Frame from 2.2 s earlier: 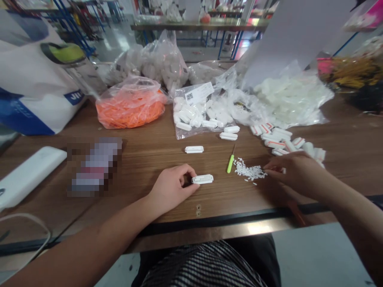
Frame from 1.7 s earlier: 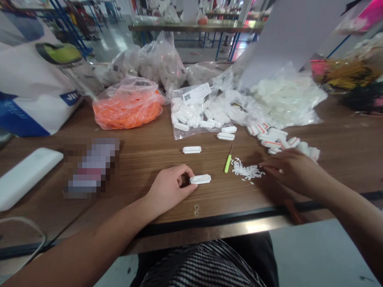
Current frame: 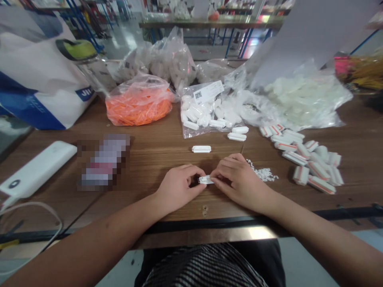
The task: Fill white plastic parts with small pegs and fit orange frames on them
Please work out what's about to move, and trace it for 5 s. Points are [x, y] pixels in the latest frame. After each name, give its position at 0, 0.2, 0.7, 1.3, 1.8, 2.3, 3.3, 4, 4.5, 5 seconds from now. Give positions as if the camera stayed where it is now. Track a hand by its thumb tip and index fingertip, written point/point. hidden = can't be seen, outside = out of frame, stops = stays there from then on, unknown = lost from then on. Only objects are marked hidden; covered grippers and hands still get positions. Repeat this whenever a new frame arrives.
right hand: [213, 176]/[214, 182] [215, 179]/[213, 184] [217, 182]/[213, 183] [248, 160]/[248, 163] [251, 159]/[250, 162] [219, 177]/[219, 183] [214, 182]/[217, 185] [246, 157]/[248, 162] [250, 158]/[252, 163] [217, 175]/[219, 180]

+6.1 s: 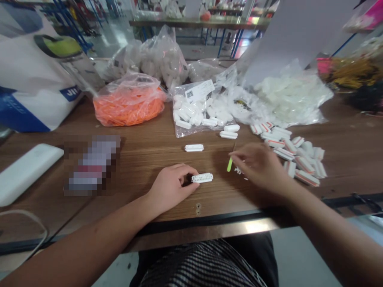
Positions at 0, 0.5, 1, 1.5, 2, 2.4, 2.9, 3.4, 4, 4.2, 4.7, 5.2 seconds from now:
right hand: [231, 160]/[227, 163] [239, 152]/[240, 156] [241, 154]/[241, 157] [225, 161]/[226, 165] [208, 175]/[209, 180] [209, 180]/[208, 184] [248, 160]/[249, 165] [245, 162]/[247, 166] [210, 176]/[211, 180] [209, 177]/[211, 183] [230, 160]/[229, 166] [235, 158]/[235, 163]

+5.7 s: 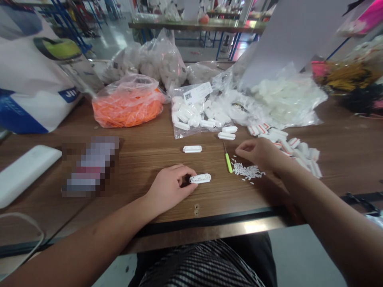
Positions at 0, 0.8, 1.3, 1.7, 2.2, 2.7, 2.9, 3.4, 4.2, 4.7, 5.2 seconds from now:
right hand: [236, 153]/[238, 157] [233, 155]/[235, 159] [207, 173]/[209, 177] [207, 173]/[209, 179] [208, 173]/[209, 180] [210, 174]/[209, 178] [209, 175]/[208, 180] [210, 176]/[209, 183] [237, 162]/[235, 168] [244, 163]/[247, 168] [243, 164]/[245, 168]

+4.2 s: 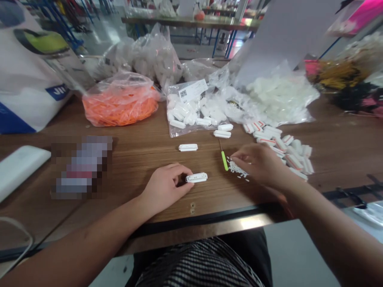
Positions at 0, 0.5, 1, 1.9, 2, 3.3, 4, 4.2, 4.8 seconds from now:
right hand: [232, 161]/[231, 166] [239, 161]/[243, 166] [239, 162]/[240, 166] [219, 170]/[220, 175] [212, 173]/[214, 178] [227, 160]/[225, 166] [233, 156]/[237, 162] [235, 155]/[238, 160] [237, 155]/[238, 159]

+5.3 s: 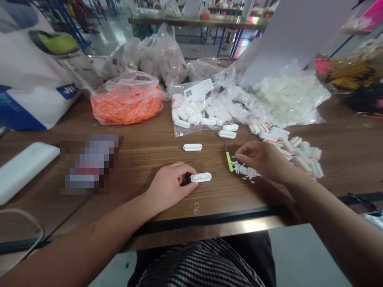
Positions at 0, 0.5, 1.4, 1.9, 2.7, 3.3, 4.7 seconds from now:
right hand: [235, 158]/[236, 162] [209, 174]/[211, 179] [236, 153]/[233, 157] [235, 155]/[237, 163] [222, 165]/[223, 170] [211, 175]/[213, 180] unknown

